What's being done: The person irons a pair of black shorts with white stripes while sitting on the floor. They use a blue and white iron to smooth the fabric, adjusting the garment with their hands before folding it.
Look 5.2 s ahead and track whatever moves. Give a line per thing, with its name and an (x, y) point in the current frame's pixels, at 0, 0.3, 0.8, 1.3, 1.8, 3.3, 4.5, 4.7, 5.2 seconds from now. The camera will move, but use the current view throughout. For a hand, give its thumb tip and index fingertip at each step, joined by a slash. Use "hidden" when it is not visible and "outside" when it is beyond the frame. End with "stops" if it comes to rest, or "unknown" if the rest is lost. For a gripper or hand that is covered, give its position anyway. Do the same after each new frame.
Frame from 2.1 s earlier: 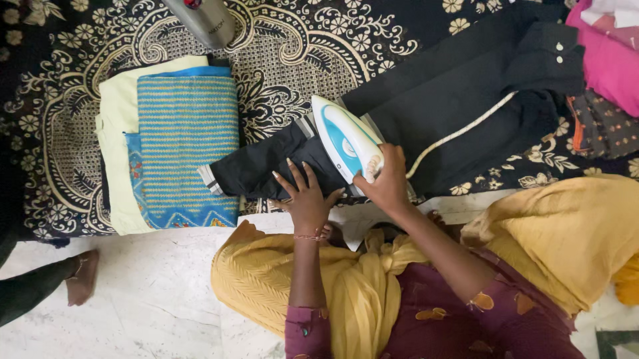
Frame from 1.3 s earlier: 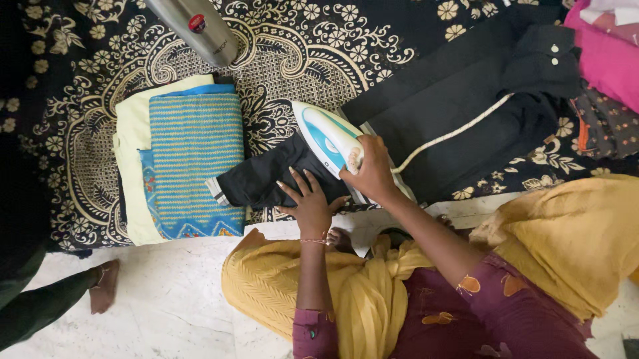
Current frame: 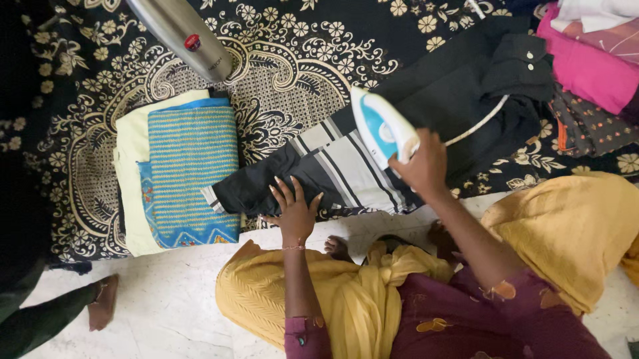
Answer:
blue and white iron: (383, 127) (413, 118) (456, 131) (437, 128) (432, 124) (418, 142) (379, 159) (368, 154) (371, 138)
left hand: (321, 196)/(293, 178) (319, 196)/(289, 178) (381, 216)/(366, 177) (389, 210)/(392, 182) (393, 205)/(404, 194) (346, 185)/(326, 163) (362, 203)/(313, 166) (363, 209)/(313, 166) (361, 213)/(316, 167)
right hand: (392, 156)/(414, 136) (424, 149)/(444, 128) (455, 175)/(499, 142) (487, 182)/(463, 151) (423, 158)/(456, 146) (433, 168)/(456, 152) (398, 179)/(417, 163) (382, 175)/(406, 156) (383, 164)/(408, 146)

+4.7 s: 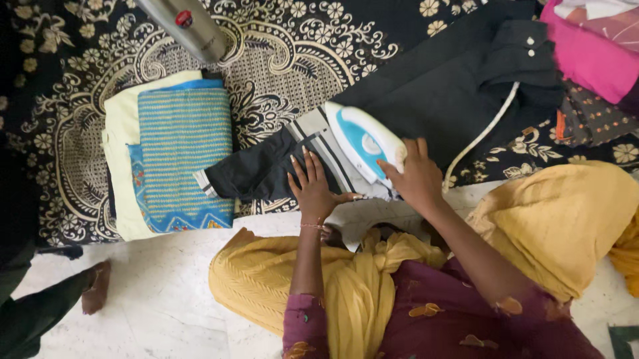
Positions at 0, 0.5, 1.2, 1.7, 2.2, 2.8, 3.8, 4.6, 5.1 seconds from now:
blue and white iron: (364, 143) (368, 126) (335, 147) (346, 131) (384, 123) (435, 108) (454, 106) (339, 162) (336, 167)
black garment with white stripes: (404, 105) (404, 105) (404, 105) (404, 105) (404, 105) (404, 105) (420, 110) (407, 101) (391, 100)
left hand: (359, 199)/(309, 156) (358, 202)/(312, 156) (339, 209)/(297, 166) (339, 208)/(297, 166) (340, 207)/(299, 167) (327, 193)/(297, 171) (248, 188)/(244, 195) (225, 185)/(233, 189) (230, 188)/(240, 189)
right hand: (379, 164)/(403, 144) (380, 152)/(405, 134) (348, 166)/(372, 151) (359, 153)/(383, 133) (405, 143)/(427, 122) (460, 124)/(484, 100) (468, 134)/(500, 107) (372, 175)/(375, 142) (371, 168)/(364, 136)

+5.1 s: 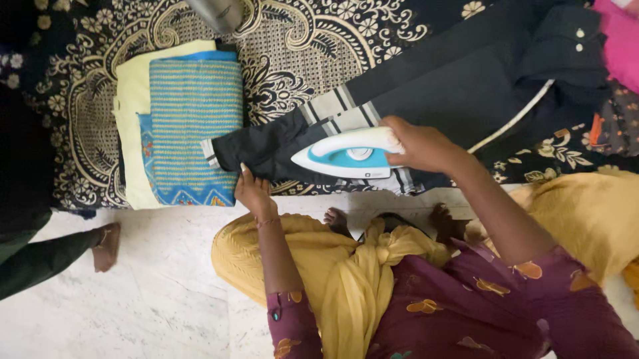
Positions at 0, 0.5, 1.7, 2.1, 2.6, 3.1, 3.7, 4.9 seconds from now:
blue and white iron: (351, 155) (356, 150) (346, 147) (385, 141) (352, 153) (337, 172) (335, 170) (450, 91)
black garment with white stripes: (419, 95) (420, 93) (424, 95) (423, 91) (426, 90) (429, 99) (426, 95) (406, 117)
left hand: (242, 165)/(252, 167) (240, 167)/(249, 163) (241, 166)/(251, 162) (258, 161)/(257, 163) (254, 163)/(258, 162) stops
right hand: (388, 161)/(384, 126) (395, 157)/(387, 123) (384, 159)/(372, 127) (417, 160)/(421, 124) (374, 152)/(364, 128) (368, 166)/(341, 147) (363, 163)/(340, 144) (490, 94)/(490, 72)

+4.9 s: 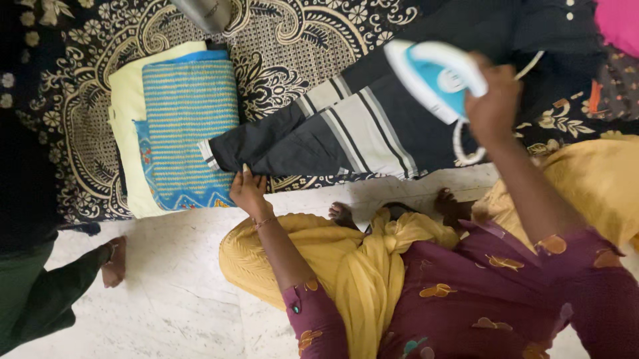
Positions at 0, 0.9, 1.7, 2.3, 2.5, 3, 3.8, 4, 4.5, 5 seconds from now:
blue and white iron: (436, 79) (513, 90) (518, 95) (489, 76) (437, 97) (439, 89) (366, 78) (360, 105) (351, 117) (345, 104)
black garment with white stripes: (397, 110) (379, 105) (421, 92) (450, 71) stops
left hand: (245, 168)/(246, 166) (236, 157)/(212, 154) (427, 126)/(416, 99) (379, 133)/(368, 108) (370, 136)/(358, 114) (373, 149)/(352, 126) (368, 173)/(344, 158) (345, 163)/(336, 157) (335, 161)/(335, 155) (326, 160)/(325, 148)
right hand: (477, 78)/(474, 56) (544, 97)/(558, 67) (538, 110)/(560, 79) (496, 99)/(529, 67) (439, 119)/(435, 85) (448, 118)/(440, 79) (380, 100)/(383, 46) (374, 120)/(381, 69) (367, 139)/(360, 90) (358, 132)/(349, 84)

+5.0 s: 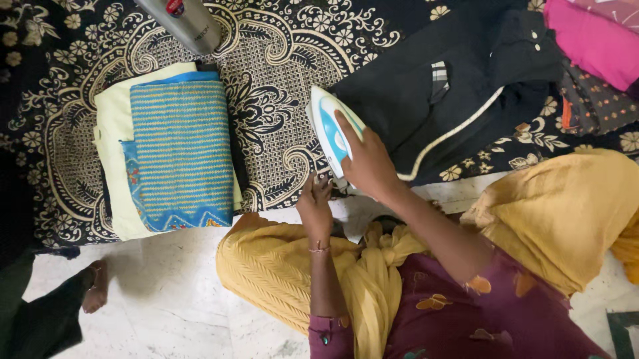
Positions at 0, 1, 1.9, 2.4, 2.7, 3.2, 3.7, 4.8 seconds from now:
blue and white iron: (335, 130) (330, 130) (353, 153) (377, 137) (385, 133) (391, 126) (406, 96) (581, 75)
black garment with white stripes: (424, 95) (424, 95) (424, 95) (424, 95) (424, 95) (424, 95) (424, 95) (377, 111)
left hand: (317, 183)/(315, 171) (310, 184)/(309, 170) (326, 179)/(322, 157) (347, 173)/(333, 153) (355, 171)/(334, 151) (353, 170)/(331, 152) (352, 172)/(332, 153) (274, 154)/(259, 160)
right hand: (350, 157)/(340, 110) (341, 151)/(333, 102) (372, 176)/(361, 130) (395, 151)/(387, 108) (406, 151)/(398, 107) (406, 152)/(409, 111) (415, 111)/(417, 70) (599, 83)/(625, 76)

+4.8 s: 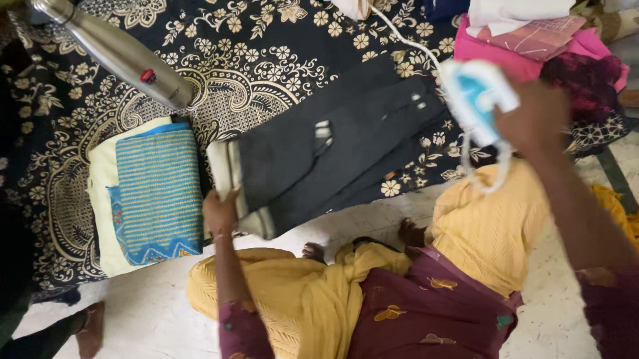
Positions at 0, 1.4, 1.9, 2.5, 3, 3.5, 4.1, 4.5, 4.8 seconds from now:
blue and white iron: (478, 100) (384, 132) (364, 148) (385, 165) (464, 113) (460, 114) (465, 115) (472, 121) (472, 121)
black garment with white stripes: (324, 145) (320, 137) (320, 137) (320, 137) (320, 137) (316, 155) (300, 165) (295, 162) (295, 162)
left hand: (237, 189)/(226, 195) (348, 160)/(336, 140) (323, 156)/(316, 138) (322, 157)/(312, 143) (401, 160)/(388, 125) (384, 138)/(373, 114) (323, 176)/(304, 180) (357, 152)/(339, 130) (353, 155)/(337, 135)
right hand: (494, 106)/(513, 97) (403, 148)/(394, 112) (376, 158)/(360, 132) (406, 169)/(394, 136) (468, 132)/(471, 89) (466, 135)/(468, 92) (468, 134)/(474, 91) (423, 134)/(417, 119) (390, 139)/(394, 133)

